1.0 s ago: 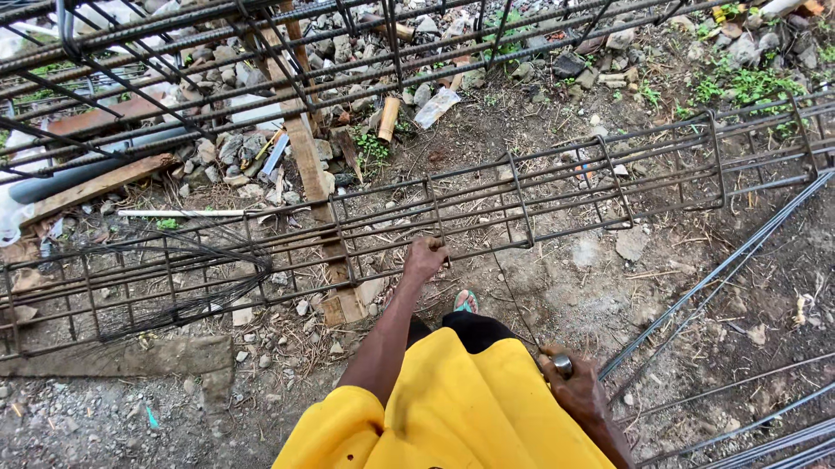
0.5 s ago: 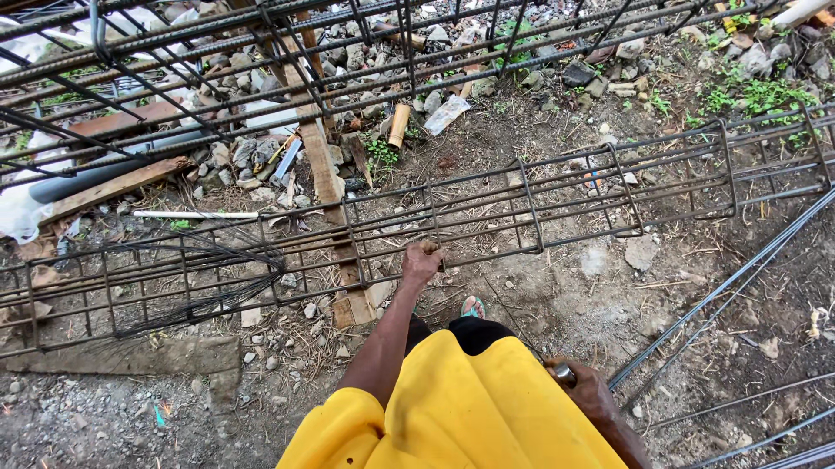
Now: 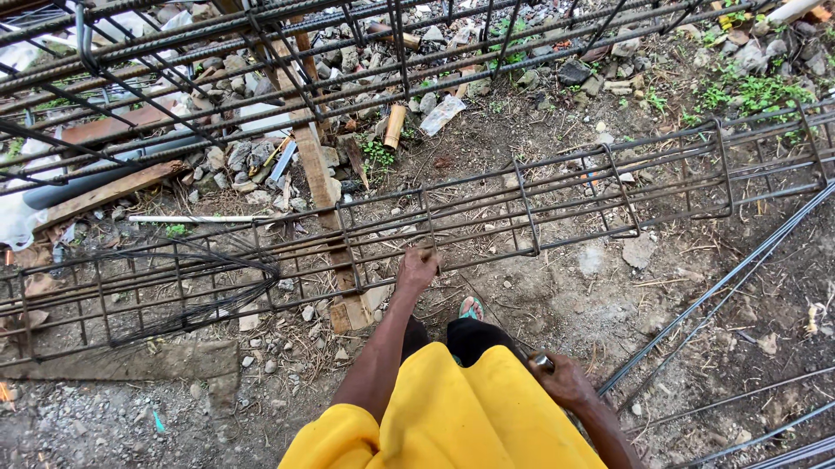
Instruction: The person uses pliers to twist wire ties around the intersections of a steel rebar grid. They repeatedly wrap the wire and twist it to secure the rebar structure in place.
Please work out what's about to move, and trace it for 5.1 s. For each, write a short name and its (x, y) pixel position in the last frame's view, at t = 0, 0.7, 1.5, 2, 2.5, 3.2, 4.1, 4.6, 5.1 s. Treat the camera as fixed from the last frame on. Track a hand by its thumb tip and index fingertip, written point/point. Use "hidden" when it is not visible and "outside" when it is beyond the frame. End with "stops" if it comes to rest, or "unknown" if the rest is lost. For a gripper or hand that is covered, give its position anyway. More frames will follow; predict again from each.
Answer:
red-handled metal pliers: (544, 363) (467, 315) (457, 290) (450, 288) (453, 285) (448, 289) (467, 308) (476, 302) (476, 304)
thin piece of tie wire: (492, 314) (448, 287) (443, 270) stops
left hand: (442, 260)/(441, 258) (443, 266)/(434, 256) (448, 264)/(447, 262) (445, 265)/(445, 263) (445, 253)/(441, 252) (435, 284)/(445, 278) (427, 284)/(427, 282) (427, 282)/(421, 286) (435, 283)/(426, 282)
right hand: (530, 365)/(526, 359) (454, 313)/(454, 305) (439, 279)/(445, 279) (434, 278)/(433, 283) (436, 273)/(438, 280) (436, 283)/(442, 276) (442, 298)/(443, 283) (448, 297)/(442, 290) (451, 300)/(445, 291)

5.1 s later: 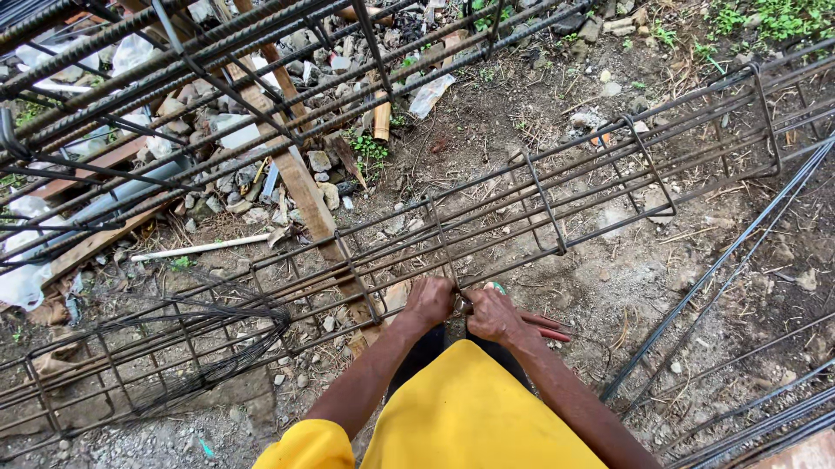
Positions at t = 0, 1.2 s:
left hand: (453, 297)/(444, 297) (444, 280)/(449, 272)

